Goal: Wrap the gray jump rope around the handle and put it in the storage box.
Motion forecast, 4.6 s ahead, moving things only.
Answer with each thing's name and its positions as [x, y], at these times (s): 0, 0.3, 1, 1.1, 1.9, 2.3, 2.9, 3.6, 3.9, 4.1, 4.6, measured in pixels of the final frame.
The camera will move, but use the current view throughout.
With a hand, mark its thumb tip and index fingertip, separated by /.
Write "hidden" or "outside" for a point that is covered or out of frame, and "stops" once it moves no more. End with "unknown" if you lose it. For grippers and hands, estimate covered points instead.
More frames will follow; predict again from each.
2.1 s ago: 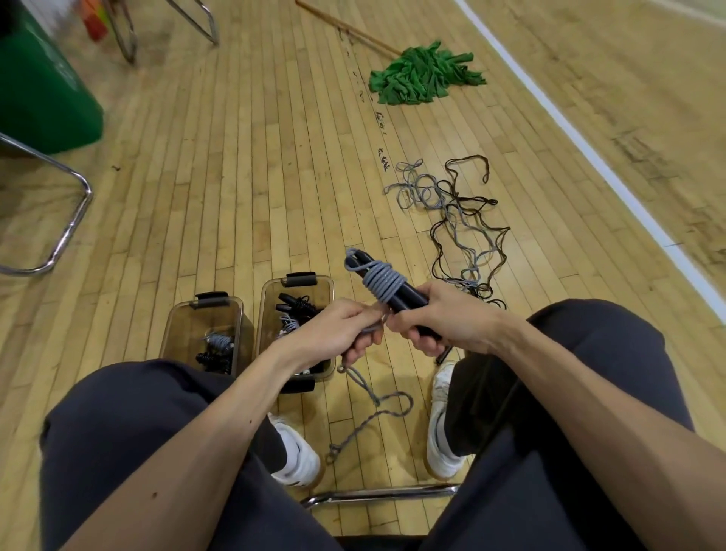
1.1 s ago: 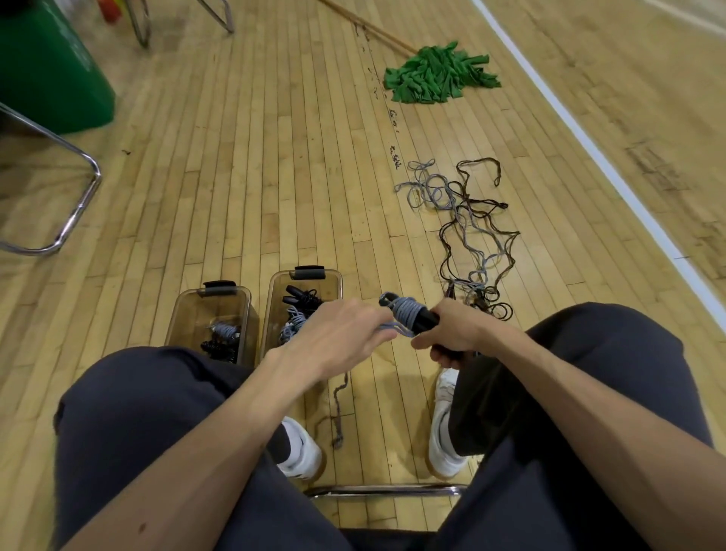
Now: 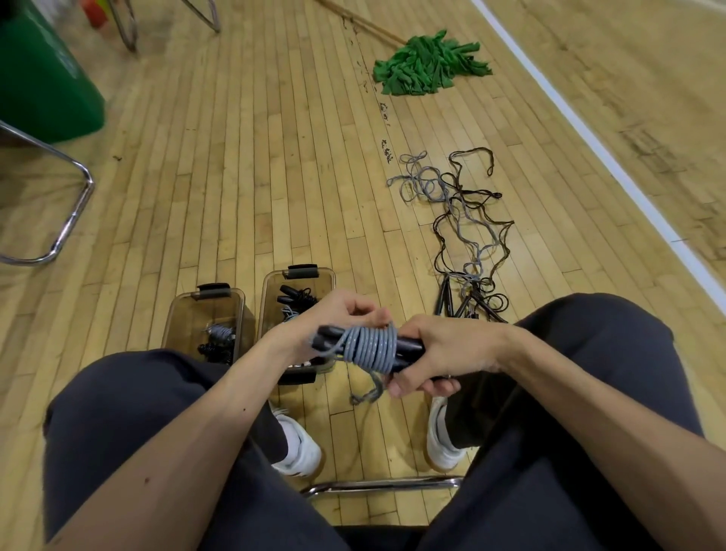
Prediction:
gray jump rope with black handles: [370, 347] [376, 279] [388, 259] [391, 255] [386, 321] [369, 370] [367, 335] [388, 272] [396, 267] [394, 275] [389, 308]
left hand: [396, 317]/[390, 339] [374, 296]/[384, 308] [386, 286]/[401, 293] [390, 287]/[405, 293] [382, 332]/[364, 341] [405, 337]/[387, 328] [388, 307]/[379, 329] [390, 297]/[404, 311] [389, 289]/[402, 319] [387, 293]/[393, 325] [389, 323]/[365, 334]
right hand: [390, 390]/[390, 384] [379, 329]/[372, 323] [390, 293]/[393, 296] [391, 288]/[395, 293] [395, 345]/[405, 347] [391, 394]/[399, 389] [388, 373]/[388, 365] [394, 312]/[397, 307] [403, 305]/[407, 300] [404, 310]/[409, 304] [399, 339]/[410, 335]

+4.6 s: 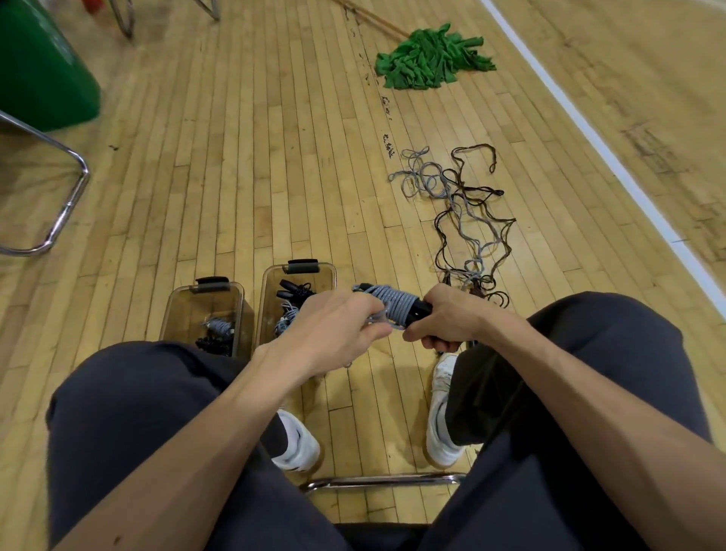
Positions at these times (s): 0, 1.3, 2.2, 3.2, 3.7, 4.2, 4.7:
gray jump rope with black handles: [395, 304] [385, 310] [406, 267] [385, 361] [380, 382] [376, 313] [391, 277]
left hand: [395, 320]/[371, 331] [372, 305]/[373, 329] [396, 308]/[404, 324] [398, 351]/[372, 328] [400, 359]/[392, 349] [392, 288]/[400, 302] [385, 295]/[400, 299]
right hand: [404, 336]/[414, 332] [400, 356]/[392, 354] [410, 304]/[416, 297] [408, 386]/[413, 379] [411, 406]/[421, 397] [393, 354]/[398, 352] [400, 317]/[404, 310]

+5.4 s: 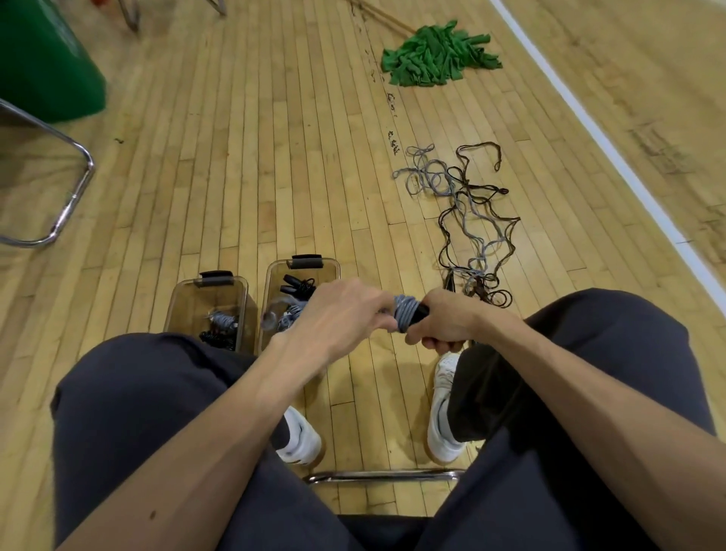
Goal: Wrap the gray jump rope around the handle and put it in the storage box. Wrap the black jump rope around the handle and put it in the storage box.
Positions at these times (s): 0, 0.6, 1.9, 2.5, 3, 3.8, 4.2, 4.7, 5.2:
gray jump rope with black handles: [406, 312] [390, 362] [405, 273] [404, 335] [389, 345] [221, 259] [213, 336] [223, 353] hidden
left hand: [403, 315]/[389, 310] [419, 346]/[388, 330] [393, 301]/[390, 313] [408, 343]/[380, 325] [401, 315]/[380, 311] [182, 232]/[194, 256] [184, 315]/[186, 327] [196, 339]/[192, 343] [299, 242]/[301, 248]
right hand: [408, 338]/[414, 336] [428, 391]/[434, 382] [412, 310]/[416, 306] [418, 362]/[423, 356] [418, 391]/[427, 384] [186, 287]/[197, 290] [189, 343]/[190, 309] [191, 363]/[199, 350] [340, 261]/[343, 262]

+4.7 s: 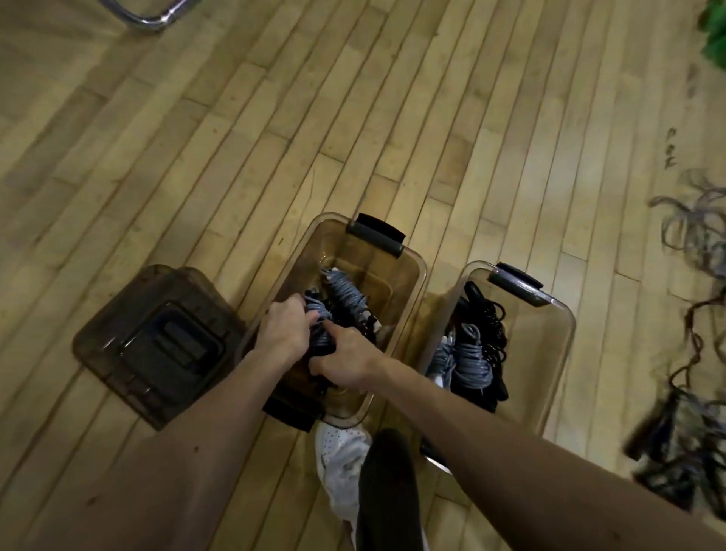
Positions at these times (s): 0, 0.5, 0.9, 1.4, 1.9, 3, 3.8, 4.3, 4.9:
gray jump rope with black handles: [319, 324] hidden hidden hidden hidden hidden [487, 464] stops
black jump rope with black handles: [686, 460] [686, 460] [686, 460] [663, 470] [709, 487] outside outside outside outside
left hand: [313, 310]/[301, 309] [669, 321]/[646, 323] [708, 490]/[694, 489] [662, 484]/[660, 480] outside unknown
right hand: [306, 365]/[314, 334] [672, 374]/[664, 371] outside [669, 481]/[655, 481] outside unknown

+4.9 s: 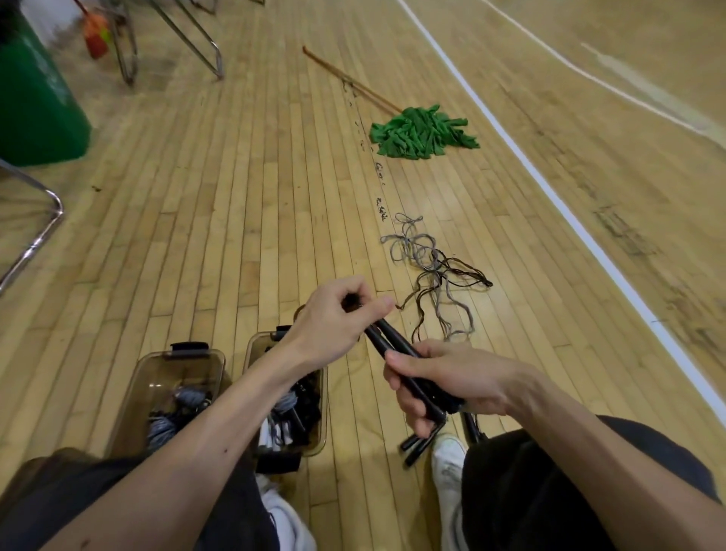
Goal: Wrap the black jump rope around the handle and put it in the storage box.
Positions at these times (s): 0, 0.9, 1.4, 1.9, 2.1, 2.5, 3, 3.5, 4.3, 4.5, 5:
black jump rope with black handles: [391, 343] [409, 308] [435, 326] [416, 395] [403, 409] [401, 389] [433, 284] [423, 323] [361, 364] [367, 370] [377, 341]
left hand: [394, 295]/[365, 318] [378, 279]/[427, 327] [416, 345]/[412, 359] [416, 388]/[403, 381] [416, 403]/[406, 391] [417, 371]/[407, 364] [394, 289]/[405, 335] [411, 349]/[394, 350] [385, 328]/[386, 341] [389, 332]/[390, 351] [396, 307]/[392, 328]
right hand: [380, 357]/[396, 388] [402, 317]/[414, 352] [420, 348]/[430, 358] [402, 413]/[424, 418] [394, 428]/[419, 434] [383, 395]/[420, 423] [429, 290]/[440, 335] [407, 322]/[428, 358] [367, 358]/[393, 400] [361, 382]/[399, 404] [359, 375]/[387, 385]

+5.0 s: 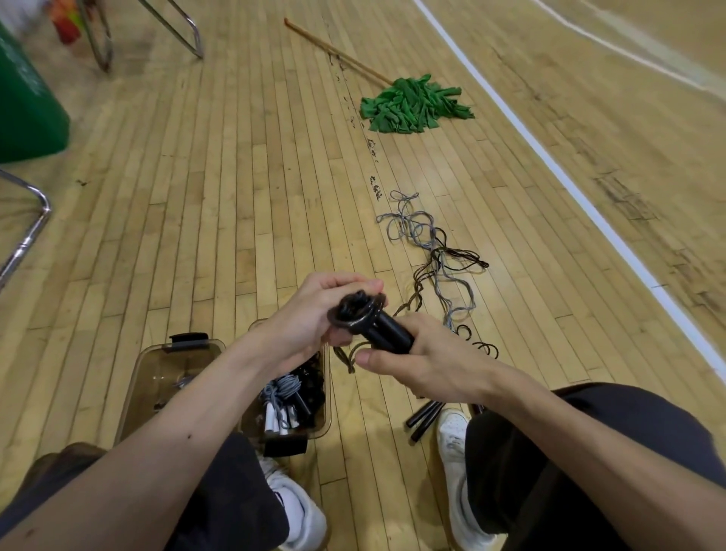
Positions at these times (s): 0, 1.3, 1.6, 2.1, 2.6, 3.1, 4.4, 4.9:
black jump rope with black handles: [372, 322] [393, 348] [368, 374] [367, 361] [404, 288] [442, 267] hidden hidden
left hand: [390, 285]/[387, 307] [393, 344]/[371, 336] [389, 352]/[378, 338] [386, 324]/[384, 330] [385, 295]/[401, 323] [390, 308]/[360, 343] unknown
right hand: [356, 357]/[384, 365] [384, 382]/[402, 373] [373, 405]/[395, 398] [366, 404]/[394, 398] [385, 327]/[395, 341] [422, 311]/[438, 304] unknown

